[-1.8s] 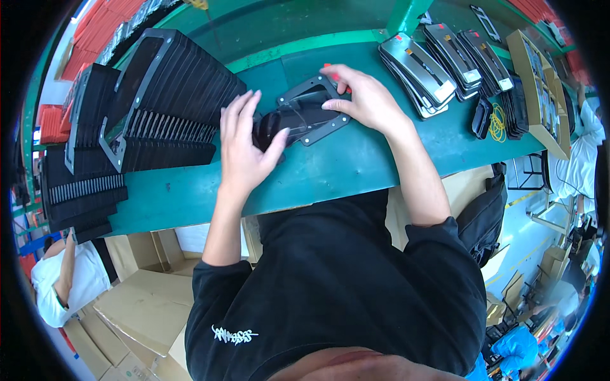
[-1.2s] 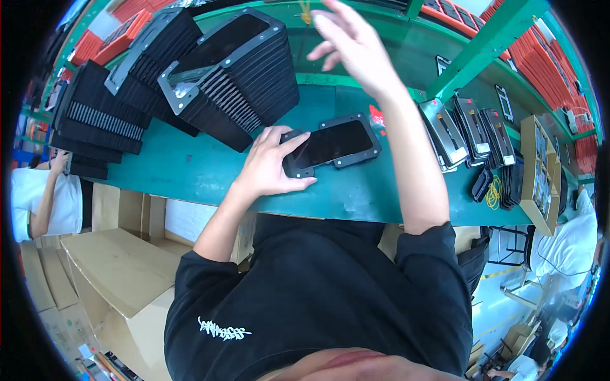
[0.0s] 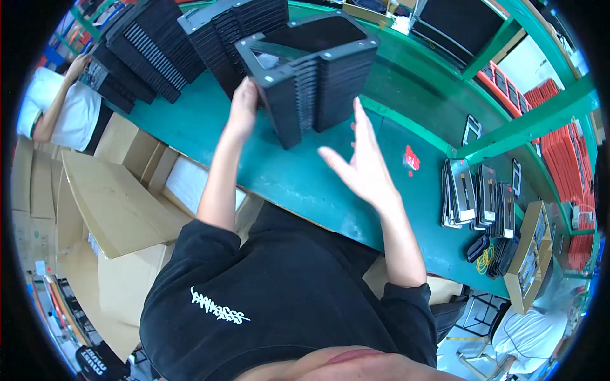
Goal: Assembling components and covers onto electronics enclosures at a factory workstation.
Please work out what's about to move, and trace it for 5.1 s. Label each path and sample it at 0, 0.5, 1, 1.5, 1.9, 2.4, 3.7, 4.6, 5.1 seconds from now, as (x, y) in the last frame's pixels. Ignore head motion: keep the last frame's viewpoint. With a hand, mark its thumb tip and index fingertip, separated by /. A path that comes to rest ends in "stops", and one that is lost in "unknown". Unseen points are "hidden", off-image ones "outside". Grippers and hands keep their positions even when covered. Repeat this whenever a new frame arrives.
black fixture tray with phone screen: (305, 43) (343, 121) (247, 128) (153, 84) (158, 57) (163, 48) (170, 50) stops
stack of black trays with screens: (310, 84) (333, 140) (255, 144) (173, 100) (175, 80) (181, 73) stops
yellow rubber-band cord with hook: (481, 46) (451, 8) outside stops
left hand: (253, 86)/(263, 81) (342, 232)/(311, 169) (301, 209)/(236, 167) (194, 124)/(137, 142) (178, 100)/(140, 97) (159, 73)/(127, 72) (119, 20)/(113, 21) (106, 44)/(116, 20) (102, 50)/(114, 20)
right hand: (332, 141)/(356, 104) (370, 175)/(364, 143) (280, 205)/(273, 146) (216, 155)/(212, 122) (249, 165)/(245, 166) (256, 160)/(253, 164) (268, 146)/(263, 152) stops

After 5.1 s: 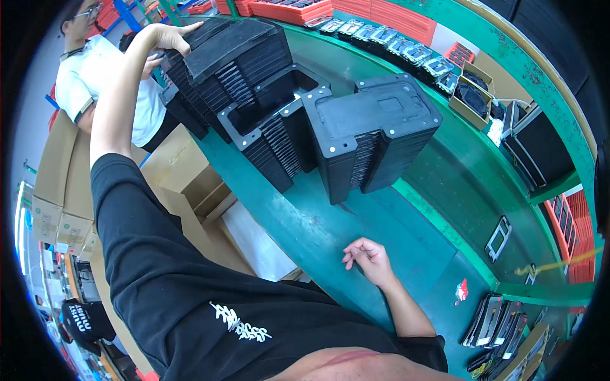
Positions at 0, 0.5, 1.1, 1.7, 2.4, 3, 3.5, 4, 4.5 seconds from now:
stack of empty black trays: (370, 138) (370, 138) (370, 138) (370, 138) (370, 138) (370, 138) (374, 131) (378, 181) (373, 177)
flat black cover plate: (197, 36) (198, 37) (200, 30) (201, 35) (193, 32) (155, 29) (192, 111) (260, 84) (275, 83)
black fixture tray: hidden hidden hidden hidden (368, 111) (368, 111) (375, 97) (393, 155) (386, 158)
left hand: (180, 56)/(200, 21) (183, 53)/(203, 22) (184, 51)/(200, 13) (185, 55)/(202, 23) (181, 46)/(194, 18) (133, 50)/outside (155, 168)/(187, 49) (253, 130)/(245, 49) (272, 110)/(258, 58)
right hand: (352, 250)/(345, 252) (352, 250)/(346, 252) (354, 242)/(349, 245) (351, 240)/(347, 244) (355, 239)/(350, 242) (349, 238)/(345, 239) (329, 177)/(354, 168) (372, 239)/(397, 226) (367, 240)/(391, 226)

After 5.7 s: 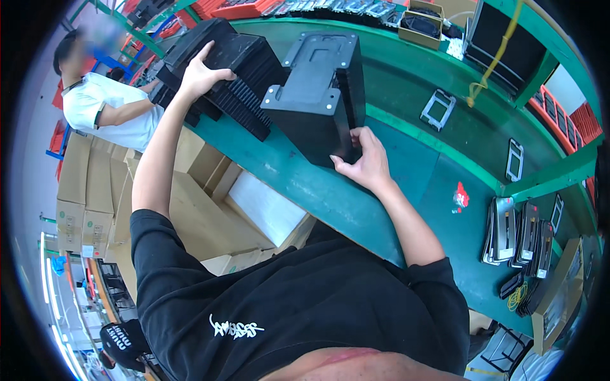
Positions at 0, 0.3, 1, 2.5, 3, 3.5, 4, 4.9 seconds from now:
stack of empty black trays: (319, 98) (320, 99) (320, 99) (372, 116) (402, 138) (400, 138) (395, 132) (407, 145)
silver phone mid-frame: (437, 109) (437, 109) (437, 109) hidden (461, 124) (404, 112) (424, 116) (424, 116)
phone screen with orange flex cable: (504, 229) (504, 229) (504, 229) (504, 229) (504, 229) hidden hidden (421, 234)
black fixture tray: (313, 72) (312, 71) (313, 71) (372, 90) (404, 124) (413, 118) stops
left hand: (229, 76)/(214, 44) (228, 75)/(218, 45) (229, 79)/(221, 51) (336, 163)/(338, 127) (364, 197)/(350, 140) (389, 170)/(351, 74) (366, 181)/(356, 140) (416, 271)/(436, 213)
right hand: (336, 159)/(352, 137) (336, 159)/(351, 136) (335, 158)/(351, 137) (431, 95)/(434, 93) (478, 114)/(491, 115) (437, 111)/(450, 80) (468, 124)/(479, 95) (438, 239)/(446, 225)

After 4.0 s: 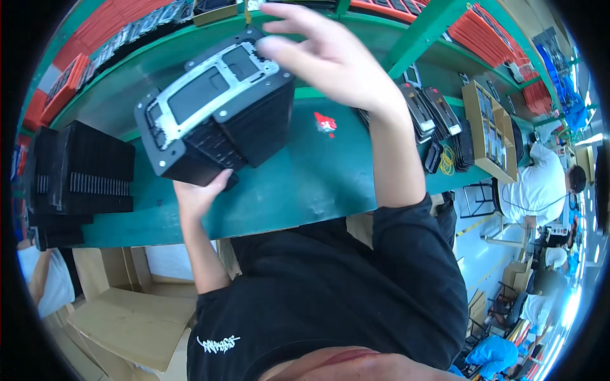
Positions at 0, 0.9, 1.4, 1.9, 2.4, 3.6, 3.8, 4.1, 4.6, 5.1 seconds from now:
phone screen with orange flex cable: hidden (317, 181) (280, 181) (194, 105) (230, 57) (216, 83) (210, 90) (202, 115) (154, 118) (179, 176)
black fixture tray: (212, 95) (212, 95) (212, 95) (212, 95) (212, 95) (216, 89) (210, 96) (204, 118) (154, 121) (181, 178)
yellow rubber-band cord with hook: (248, 11) (248, 11) (248, 11) (248, 11) (248, 11) (248, 11) (248, 11) (251, 66) outside outside
left hand: (230, 177)/(199, 148) (333, 216)/(308, 157) (272, 194)/(297, 163) (151, 204)/(186, 112) (217, 89)/(197, 31) (164, 123)/(175, 96) (162, 135)/(173, 103) (184, 159)/(170, 118) (145, 152)/(139, 143) (200, 193)/(167, 183)
right hand: (274, 61)/(276, 27) (325, 179)/(323, 162) (328, 117)/(330, 115) (294, 165)/(267, 162) (282, 30)/(267, 27) (280, 39)/(271, 34) (335, 30)/(311, 49) (307, 152)/(283, 172) (378, 24)/(347, 46) (265, 61)/(264, 60)

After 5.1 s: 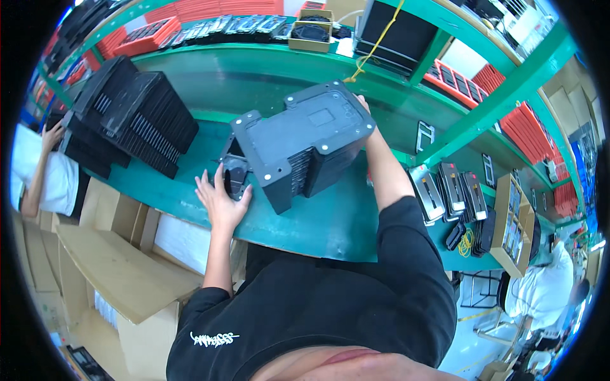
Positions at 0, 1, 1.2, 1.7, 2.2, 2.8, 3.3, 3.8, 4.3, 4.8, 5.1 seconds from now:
silver phone mid-frame: hidden (310, 116) (309, 119) (326, 117) (326, 117) (326, 117) (326, 117) (326, 117) hidden hidden hidden
phone screen with orange flex cable: (427, 193) hidden hidden (434, 188) (362, 215) (330, 218) (274, 140) (332, 111) (337, 124) (335, 126) (328, 129)
black fixture tray: (234, 170) (241, 179) stops
left hand: (245, 190)/(221, 166) (295, 165)/(236, 84) (288, 171)/(265, 87) (245, 205)/(245, 195) (356, 250)/(354, 190) (319, 218)/(337, 198) (228, 187)/(284, 138) (314, 125)/(314, 64) (325, 141)/(332, 69) (313, 143)/(325, 72) (275, 122)/(282, 68)
right hand: (344, 103)/(342, 102) (338, 106)/(353, 105) (337, 110)/(350, 107) (425, 192)/(431, 182) (361, 226)/(360, 207) (381, 176)/(384, 173) (387, 153)/(374, 134) (396, 108)/(372, 100) (374, 127)/(375, 97) (372, 129)/(375, 98) (371, 132)/(375, 99)

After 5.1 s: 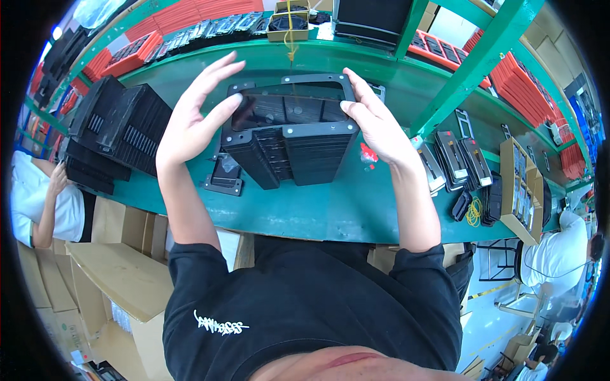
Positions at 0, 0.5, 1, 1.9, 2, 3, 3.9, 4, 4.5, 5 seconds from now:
silver phone mid-frame: (377, 93) (377, 93) (377, 93) hidden hidden hidden (291, 119) (291, 119) (291, 121) (271, 123)
phone screen with orange flex cable: (291, 107) (291, 109) (278, 117) (254, 84) (252, 80) (225, 164) hidden hidden hidden hidden
black fixture tray: (291, 110) (292, 115) (277, 123) (248, 89) (249, 85) (224, 168) stops
yellow rubber-band cord with hook: (290, 33) (290, 33) (320, 96) (280, 90) (277, 93) hidden (314, 30) stops
left hand: (245, 112)/(242, 61) (234, 133)/(238, 98) (262, 173)/(254, 117) (228, 121)/(225, 92) (218, 114)/(216, 91) (237, 195)/(210, 175) (275, 175)/(216, 104) (276, 175)/(223, 104) (273, 179)/(240, 111) (279, 198)/(265, 184)
right hand: (341, 103)/(342, 72) (331, 70)/(318, 66) (294, 165)/(287, 155) (294, 129)/(270, 105) (311, 118)/(286, 87) (345, 85)/(346, 84) (306, 112)/(321, 105) (305, 108)/(320, 106) (302, 112)/(316, 110) (416, 153)/(418, 145)

